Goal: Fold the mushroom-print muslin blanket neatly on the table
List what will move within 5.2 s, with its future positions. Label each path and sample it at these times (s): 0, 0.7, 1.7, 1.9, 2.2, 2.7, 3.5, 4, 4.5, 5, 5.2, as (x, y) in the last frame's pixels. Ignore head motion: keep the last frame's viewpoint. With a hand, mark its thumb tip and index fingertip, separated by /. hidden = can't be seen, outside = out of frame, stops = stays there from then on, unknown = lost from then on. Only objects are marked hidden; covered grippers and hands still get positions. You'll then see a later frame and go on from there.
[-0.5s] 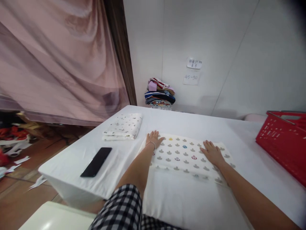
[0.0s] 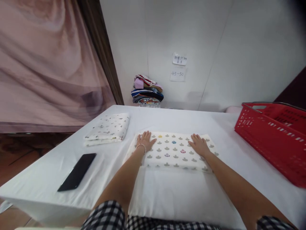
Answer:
left hand: (155, 140)/(151, 133) (155, 139)/(150, 133) (155, 139)/(150, 132) (155, 139)/(151, 132) (156, 144)/(154, 137) (153, 154)/(151, 146) (142, 159)/(137, 151) (164, 164)/(161, 152) (156, 158)/(154, 150) (143, 153)/(140, 146) (150, 146)/(145, 140)
right hand: (190, 142)/(191, 137) (174, 141)/(176, 134) (201, 142)/(203, 136) (201, 145)/(202, 139) (199, 147)/(200, 141) (190, 161)/(189, 152) unknown

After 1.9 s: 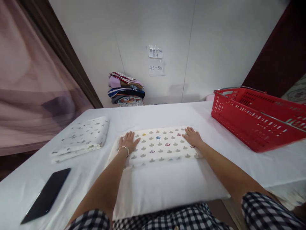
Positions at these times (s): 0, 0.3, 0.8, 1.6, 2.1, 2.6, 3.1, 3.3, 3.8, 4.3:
left hand: (139, 138)/(133, 132) (140, 143)/(137, 137) (137, 154)/(135, 147) (125, 162)/(120, 154) (149, 161)/(145, 150) (140, 157)/(138, 150) (127, 155)/(122, 149) (133, 147)/(128, 142) (133, 138)/(127, 134) (132, 139)/(129, 134)
right hand: (183, 135)/(185, 130) (181, 138)/(182, 131) (173, 152)/(173, 144) unknown

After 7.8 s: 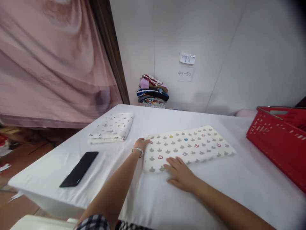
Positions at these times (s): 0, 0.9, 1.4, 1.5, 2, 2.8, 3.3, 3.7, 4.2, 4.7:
mushroom-print muslin blanket: (185, 146) (185, 158) (185, 158) (185, 158) stops
left hand: (149, 140)/(144, 139) (146, 154)/(139, 146) (149, 149)/(146, 147) (149, 149)/(147, 148) (146, 148)/(145, 151) (145, 144)/(144, 148) (145, 146)/(143, 148) (159, 147)/(157, 141) (161, 145)/(156, 137) (161, 145)/(157, 140)
right hand: (169, 180)/(164, 167) (171, 189)/(159, 182) (151, 201)/(142, 194) (151, 201)/(142, 195) (153, 198)/(144, 196) (152, 198)/(147, 193) (153, 198)/(146, 190) (153, 201)/(144, 190) (151, 205)/(145, 188) (150, 206)/(144, 188)

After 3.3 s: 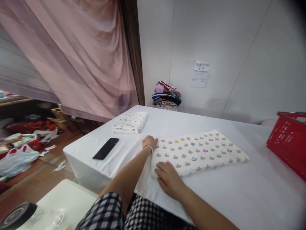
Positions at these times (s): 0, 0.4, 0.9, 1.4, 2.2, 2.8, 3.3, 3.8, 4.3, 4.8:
mushroom-print muslin blanket: (193, 152) (193, 152) (194, 151) (193, 151) (192, 152) (192, 151) (192, 150) (187, 155) (189, 152) (190, 154)
left hand: (156, 139)/(154, 141) (168, 142)/(167, 136) (170, 139)/(167, 133) (170, 140)/(167, 136) (170, 135)/(169, 138) (178, 140)/(175, 135) (173, 141)/(170, 135) stops
right hand: (160, 179)/(154, 172) (159, 183)/(152, 172) (157, 184)/(153, 170) (157, 184)/(153, 169) (156, 183)/(153, 169) (156, 183)/(153, 168) (157, 183)/(152, 169) (180, 138)/(181, 132) (198, 133)/(201, 129) (207, 133)/(208, 130)

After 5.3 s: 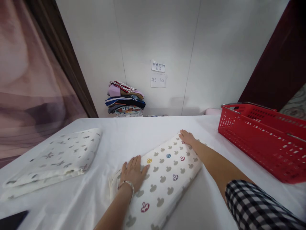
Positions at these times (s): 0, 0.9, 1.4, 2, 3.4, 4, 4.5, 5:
mushroom-print muslin blanket: (169, 169) (169, 169) (169, 169) (169, 170) (172, 179) (172, 175) stops
left hand: (147, 166)/(140, 157) (147, 165)/(140, 157) (147, 166)/(140, 157) (147, 165)/(140, 156) (123, 198)/(123, 187) (120, 174)/(121, 177) (122, 175)/(120, 176) (119, 175)/(118, 174)
right hand: (180, 135)/(179, 133) (178, 135)/(178, 135) (176, 136)/(176, 134) (167, 160)/(165, 151) outside/(134, 218) outside/(132, 223) stops

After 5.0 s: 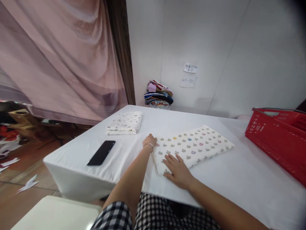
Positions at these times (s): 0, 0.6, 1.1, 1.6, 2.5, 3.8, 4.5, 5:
mushroom-print muslin blanket: (190, 147) (189, 146) (188, 146) (188, 146) (187, 148) (187, 151) (186, 154) (187, 151)
left hand: (155, 139)/(153, 139) (155, 138)/(154, 139) (155, 138)/(154, 140) (163, 136)/(162, 133) (167, 140)/(160, 135) (167, 141)/(161, 135) unknown
right hand: (165, 175)/(162, 161) (164, 174)/(162, 160) (164, 142)/(164, 136) (164, 142)/(164, 136) (189, 130)/(189, 127) (205, 126)/(203, 126) stops

